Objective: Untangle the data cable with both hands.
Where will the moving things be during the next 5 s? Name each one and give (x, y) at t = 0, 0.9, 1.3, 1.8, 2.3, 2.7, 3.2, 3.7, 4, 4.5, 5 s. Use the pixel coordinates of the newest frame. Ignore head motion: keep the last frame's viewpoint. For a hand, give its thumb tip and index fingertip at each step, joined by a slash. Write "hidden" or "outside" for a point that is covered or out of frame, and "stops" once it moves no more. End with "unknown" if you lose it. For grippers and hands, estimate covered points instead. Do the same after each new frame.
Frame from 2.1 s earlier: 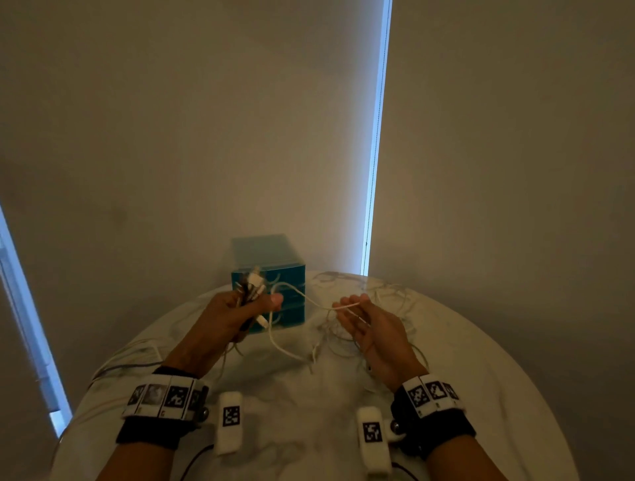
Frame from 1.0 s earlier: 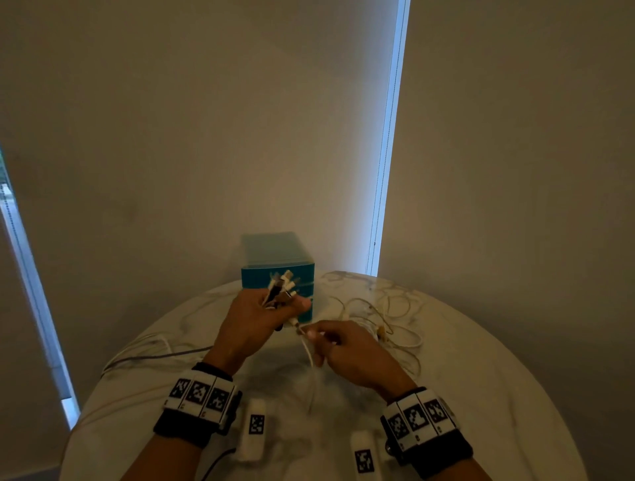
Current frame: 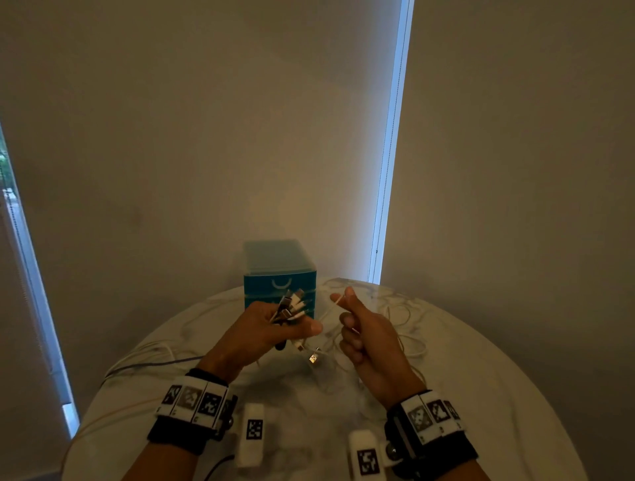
bundle of data cables: (290, 307) (242, 285) (198, 264) (170, 252) (250, 294) (255, 278) (261, 279) (261, 288) (266, 292) (264, 284) (272, 276)
tangled white data cable: (335, 317) (324, 331) (360, 342) (376, 345) (376, 345) (376, 345) (354, 345) (350, 328) (312, 326) (343, 333) (351, 329)
left hand: (314, 322)/(308, 326) (245, 276)/(268, 284) (208, 261)/(219, 278) (184, 253)/(204, 270) (251, 281)/(267, 300) (266, 278)/(281, 281) (249, 272)/(270, 303) (274, 276)/(284, 306) (287, 284)/(291, 307) (283, 281)/(284, 300) (277, 279)/(280, 302)
right hand: (353, 291)/(335, 298) (300, 321)/(301, 333) (470, 278)/(462, 268) (242, 262)/(228, 262) (280, 316)/(270, 314) (263, 340)/(267, 334) (351, 331)/(348, 337) (358, 313)/(355, 302) (315, 328)/(318, 319) (291, 361)/(296, 345) (326, 319)/(315, 317)

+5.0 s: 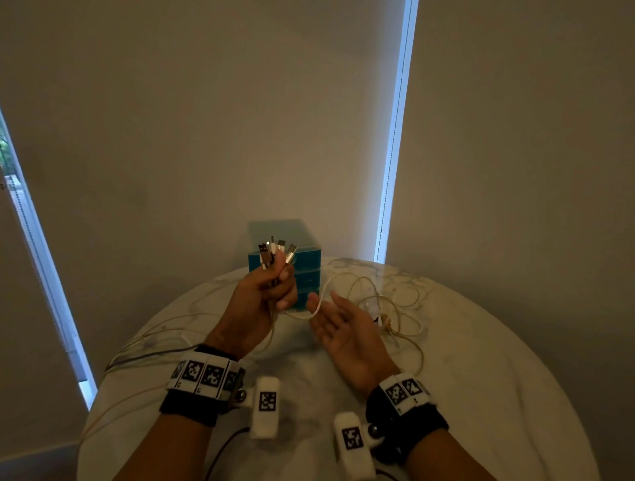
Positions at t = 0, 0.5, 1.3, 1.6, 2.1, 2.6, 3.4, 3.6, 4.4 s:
bundle of data cables: (276, 253) (276, 274) (283, 278) (275, 273) (288, 284) (294, 294) (264, 270) (271, 268) (208, 265)
tangled white data cable: (357, 305) (352, 310) (355, 308) (352, 306) (324, 314) (326, 312) (318, 304) (324, 313) (357, 297)
left hand: (281, 256)/(285, 279) (305, 276)/(295, 288) (305, 294)/(299, 302) (302, 276)/(300, 277) (310, 305)/(305, 307) (312, 320)/(305, 322) (291, 281)/(280, 296) (299, 280)/(284, 292) (232, 257)/(234, 268)
right hand: (331, 296)/(320, 295) (353, 290)/(339, 291) (387, 292)/(373, 286) (346, 297)/(328, 300) (335, 291)/(325, 301) (339, 288)/(338, 287) (337, 298)/(339, 308) (304, 344)/(315, 334) (412, 294)/(420, 285)

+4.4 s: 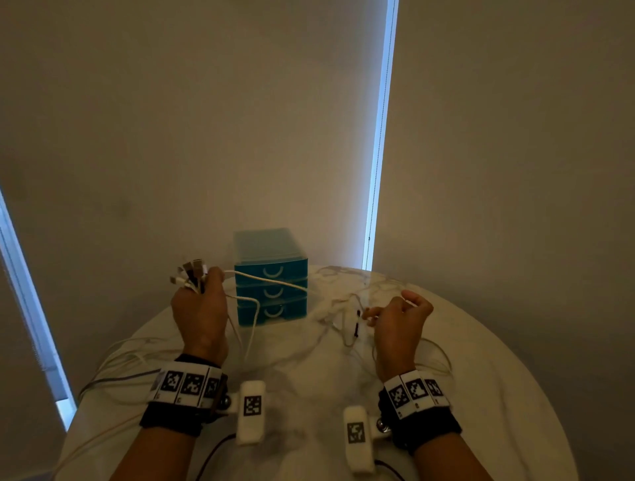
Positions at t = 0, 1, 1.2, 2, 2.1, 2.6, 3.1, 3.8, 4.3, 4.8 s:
bundle of data cables: (192, 277) (244, 270) (104, 275) (97, 269) (132, 256) (272, 308) (262, 297) (267, 300) (276, 300) (273, 298)
tangled white data cable: (342, 305) (331, 323) (338, 315) (324, 336) (324, 336) (324, 336) (324, 336) (339, 330) (318, 332) (309, 338)
left hand: (217, 268)/(219, 280) (270, 268)/(273, 279) (117, 256)/(138, 264) (127, 270)/(135, 267) (158, 263)/(169, 267) (262, 319)/(266, 327) (280, 307)/(282, 294) (287, 305)/(287, 301) (306, 315)/(302, 312) (303, 308)/(302, 299)
right hand: (396, 302)/(403, 292) (375, 274)/(375, 275) (435, 261)/(440, 256) (280, 254)/(266, 258) (291, 273)/(279, 275) (295, 297)/(287, 288) (363, 307)/(359, 303) (353, 344)/(353, 335) (348, 282)/(343, 273) (332, 290)/(328, 277)

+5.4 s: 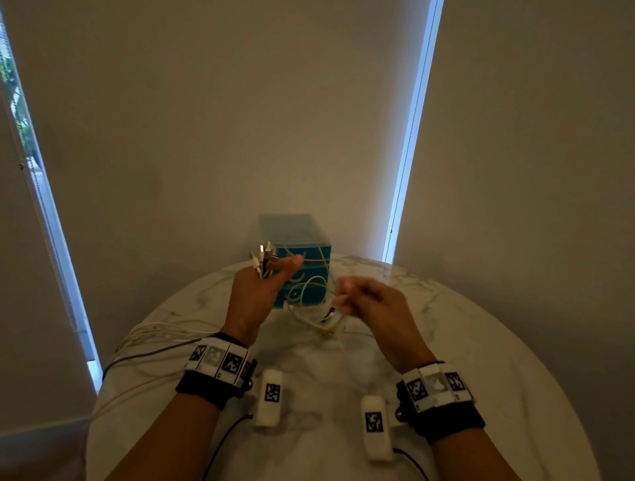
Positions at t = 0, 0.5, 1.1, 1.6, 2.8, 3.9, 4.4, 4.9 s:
bundle of data cables: (265, 262) (297, 278) (285, 266) (311, 294) (232, 241) (283, 273) (282, 276) (305, 308)
tangled white data cable: (317, 300) (342, 311) (331, 297) (341, 316) (336, 309) (313, 330) (328, 321) (340, 323)
left hand: (296, 259)/(296, 261) (325, 286)/(323, 281) (312, 276)/(313, 275) (329, 317)/(328, 313) (243, 234)/(255, 252) (311, 274)/(304, 294) (309, 288)/(305, 298) (329, 335)/(313, 337)
right hand: (349, 285)/(342, 284) (406, 268)/(398, 264) (379, 278)/(379, 291) (352, 275)/(346, 269) (378, 287)/(376, 299) (325, 299)/(309, 286) (349, 281)/(338, 273) (349, 302)/(357, 302)

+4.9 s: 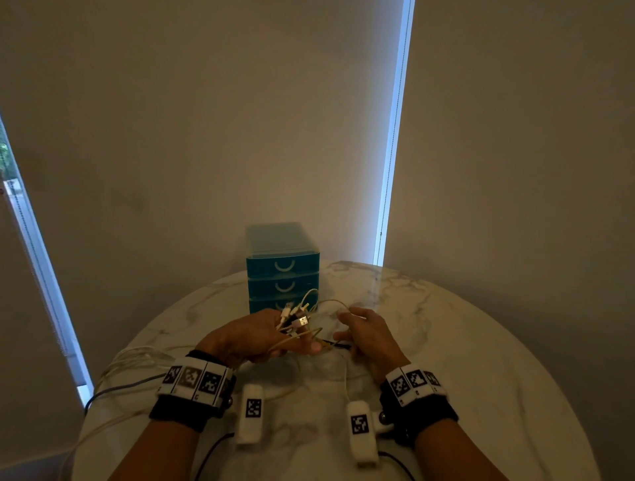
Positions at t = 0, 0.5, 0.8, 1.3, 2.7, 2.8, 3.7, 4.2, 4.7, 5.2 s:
bundle of data cables: (295, 319) (292, 310) (296, 314) (245, 271) (238, 281) (237, 278) (284, 309) (260, 276) (218, 259) (219, 262)
tangled white data cable: (329, 332) (332, 331) (336, 329) (342, 292) (294, 317) (296, 319) (317, 328) (276, 320) (307, 339) (332, 281)
left hand: (319, 346)/(304, 349) (313, 314)/(306, 325) (318, 325)/(304, 336) (276, 286)/(265, 269) (254, 261)/(269, 286) (250, 257)/(272, 283) (307, 325)/(306, 326) (282, 269)/(286, 285) (232, 246)/(244, 272) (237, 248)/(241, 274)
right hand: (339, 310)/(349, 309) (373, 272)/(344, 296) (388, 273)/(366, 293) (486, 288)/(483, 278) (298, 292)/(293, 277) (295, 301)/(289, 289) (323, 287)/(315, 284) (278, 320)/(285, 308) (293, 346)/(309, 359) (402, 276)/(396, 271)

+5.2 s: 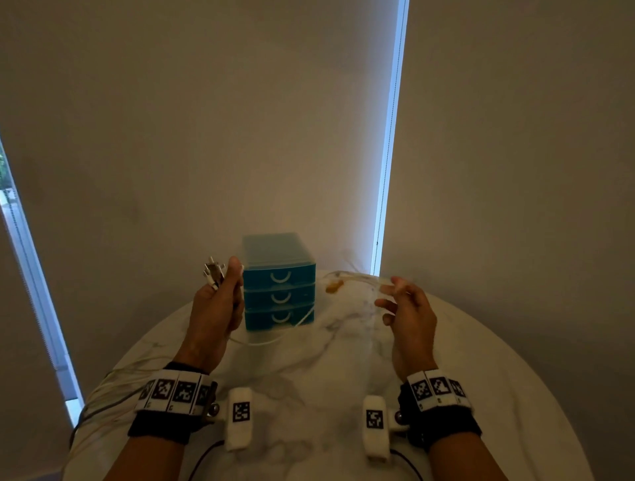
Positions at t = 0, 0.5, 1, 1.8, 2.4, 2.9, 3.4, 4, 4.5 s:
bundle of data cables: (214, 275) (259, 295) (249, 289) (267, 305) (227, 285) (87, 305) (228, 285) (272, 305) (277, 308)
tangled white data cable: (327, 293) (339, 303) (337, 307) (330, 283) (328, 283) (171, 325) hidden hidden hidden
left hand: (232, 260)/(237, 286) (293, 299)/(289, 302) (288, 299)/(282, 295) (291, 311)/(294, 320) (255, 282)/(254, 291) (98, 279)/(83, 298) (264, 284)/(251, 301) (280, 323)/(276, 325) (296, 334)/(280, 337)
right hand: (397, 287)/(392, 282) (412, 286)/(401, 277) (390, 285)/(382, 274) (396, 275)/(406, 257) (424, 291)/(424, 277) (215, 289)/(218, 306) (279, 286)/(272, 291) (291, 278)/(280, 291) (288, 298)/(277, 287)

